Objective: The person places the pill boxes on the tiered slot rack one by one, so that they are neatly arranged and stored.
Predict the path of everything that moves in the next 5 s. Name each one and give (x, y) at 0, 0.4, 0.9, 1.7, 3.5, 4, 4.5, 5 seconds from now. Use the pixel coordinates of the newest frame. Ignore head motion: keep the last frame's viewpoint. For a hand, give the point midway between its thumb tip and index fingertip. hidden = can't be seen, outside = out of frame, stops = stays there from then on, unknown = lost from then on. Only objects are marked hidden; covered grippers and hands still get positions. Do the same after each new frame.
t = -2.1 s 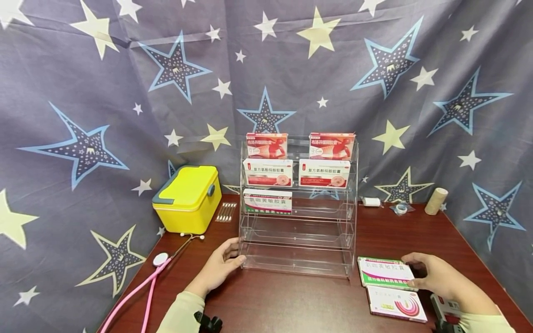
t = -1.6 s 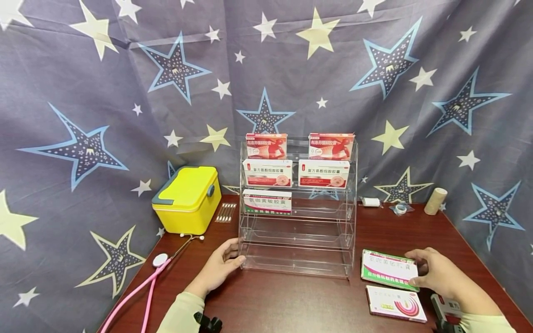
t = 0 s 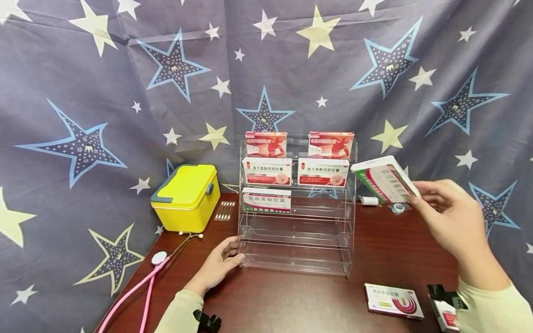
white medicine box with green and magenta stripe: (386, 180) (333, 180) (322, 202) stops
white and red medicine box: (450, 313) hidden hidden hidden (462, 312) (460, 305) (460, 289) (448, 279)
right hand: (404, 192) (354, 181) (338, 195) (338, 197) (454, 299) (455, 297) (459, 280) (455, 278)

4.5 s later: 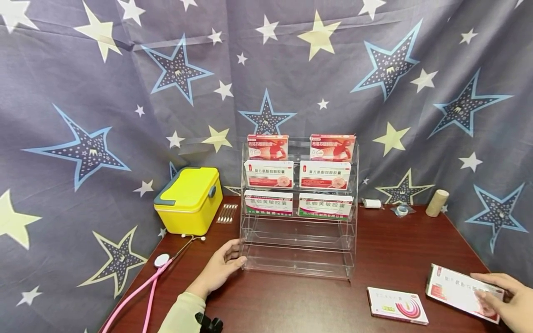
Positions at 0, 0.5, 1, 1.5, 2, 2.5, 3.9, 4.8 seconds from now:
white and red medicine box: (465, 293) (452, 282) (455, 252) (357, 212) (286, 223) (269, 230) stops
right hand: (464, 283) (460, 282) (467, 258) (374, 219) (298, 221) (281, 226) (320, 242) (397, 287)

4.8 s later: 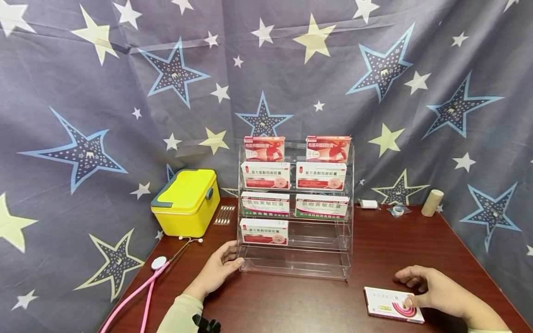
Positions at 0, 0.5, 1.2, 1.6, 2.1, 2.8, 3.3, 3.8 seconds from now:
white medicine box with pink arcs: (393, 304) (393, 303) (394, 303) (394, 300) (403, 247) (339, 212) (322, 228) hidden
right hand: (393, 286) (397, 298) (401, 298) (400, 290) (418, 252) (357, 215) (334, 225) unknown

